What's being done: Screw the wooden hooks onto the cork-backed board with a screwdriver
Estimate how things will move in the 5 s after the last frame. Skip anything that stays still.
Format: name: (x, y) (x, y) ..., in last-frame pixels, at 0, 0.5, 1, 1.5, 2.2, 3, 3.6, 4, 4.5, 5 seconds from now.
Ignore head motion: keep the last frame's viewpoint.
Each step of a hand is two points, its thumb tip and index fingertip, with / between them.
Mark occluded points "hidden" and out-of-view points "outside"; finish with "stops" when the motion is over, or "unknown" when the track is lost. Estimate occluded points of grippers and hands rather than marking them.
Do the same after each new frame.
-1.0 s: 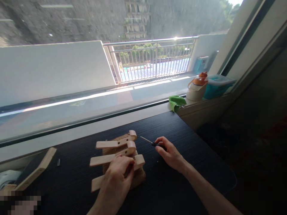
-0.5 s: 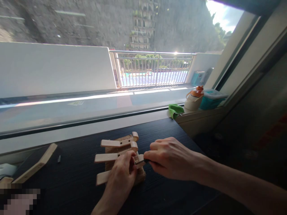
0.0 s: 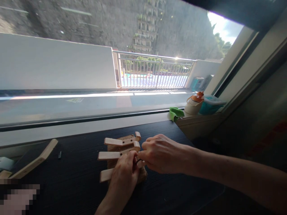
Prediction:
black-handled screwdriver: (141, 159) (140, 159) (140, 157) (137, 157) (137, 160) (137, 158) (150, 146) (156, 169) (147, 156) (141, 156)
cork-backed board with attached hooks: (126, 159) (127, 160) (127, 160) (127, 160) (125, 161) (126, 161) (126, 161) (129, 161) (130, 163) (131, 164)
left hand: (135, 164)/(138, 159) (135, 164)/(138, 159) (135, 163)/(138, 158) (134, 163)/(137, 160) (132, 166)/(135, 170) (134, 166)/(134, 172) (136, 164)/(138, 167) (137, 163)/(138, 167) (133, 154)/(132, 157) (138, 156)/(133, 159)
right hand: (144, 159)/(146, 160) (144, 158)/(147, 162) (143, 155)/(142, 158) (137, 154)/(138, 157) (138, 155)/(138, 160) (140, 155)/(138, 160) (153, 147)/(152, 147) (161, 172)/(154, 168) (146, 162)/(142, 156) (144, 157)/(138, 146)

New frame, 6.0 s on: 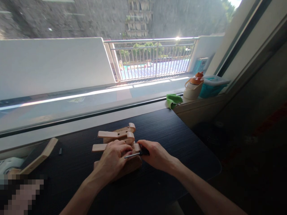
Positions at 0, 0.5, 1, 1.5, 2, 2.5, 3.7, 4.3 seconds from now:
black-handled screwdriver: (140, 153) (141, 153) (141, 149) (132, 150) (127, 152) (128, 151) (128, 149) (125, 149)
cork-backed board with attached hooks: (122, 152) (122, 152) (121, 152) (120, 151) (121, 152) (120, 152) (120, 153) (115, 155)
left hand: (133, 151)/(135, 153) (132, 154)/(134, 157) (131, 153)/(133, 156) (131, 153)/(133, 156) (131, 153)/(134, 155) (130, 154)/(134, 155) (130, 152)/(132, 158) (109, 161)/(112, 150)
right hand: (141, 155)/(136, 148) (141, 156)/(137, 148) (148, 150)/(146, 153) (136, 147)/(140, 152) (132, 149)/(132, 155) (134, 148)/(134, 153) (129, 148)/(126, 149) (128, 144)/(128, 150)

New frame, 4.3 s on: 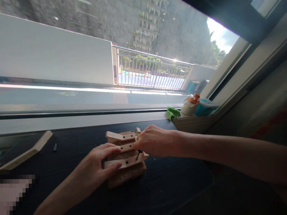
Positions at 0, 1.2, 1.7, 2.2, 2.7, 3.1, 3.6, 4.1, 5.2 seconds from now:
left hand: (121, 162)/(122, 151) (116, 170)/(117, 159) stops
right hand: (143, 147)/(142, 152) (139, 146)/(136, 151) (141, 150)/(138, 150) (138, 146)/(141, 149) (141, 146)/(139, 151) (141, 151)/(142, 153) (137, 153)/(139, 155) (143, 148)/(139, 150) (143, 148)/(137, 149)

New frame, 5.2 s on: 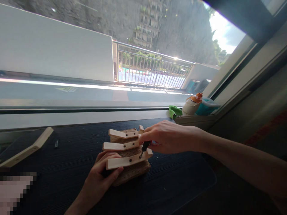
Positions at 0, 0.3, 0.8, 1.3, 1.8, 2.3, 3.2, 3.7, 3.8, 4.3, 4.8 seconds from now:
right hand: (150, 146)/(143, 148) (149, 148)/(144, 149) (149, 148)/(144, 150) (150, 146)/(143, 148) (149, 148)/(143, 144) (146, 146)/(146, 143) (149, 146)/(144, 147) (141, 149)/(140, 144) (142, 149)/(141, 143) (141, 145)/(145, 146) (147, 148)/(144, 149)

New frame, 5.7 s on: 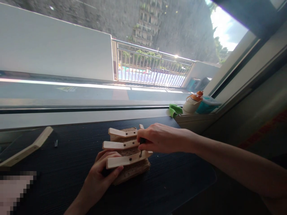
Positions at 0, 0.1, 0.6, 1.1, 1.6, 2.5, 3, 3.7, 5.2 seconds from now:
black-handled screwdriver: (142, 143) (142, 143) (145, 144) (145, 148) (145, 147) stops
right hand: (140, 148)/(141, 146) (140, 147)/(141, 145) (146, 149)/(144, 148) (150, 146)/(148, 150) (149, 150)/(145, 148) (150, 147)/(145, 149) (149, 148)/(144, 148) (149, 147)/(142, 146) (150, 145)/(146, 146)

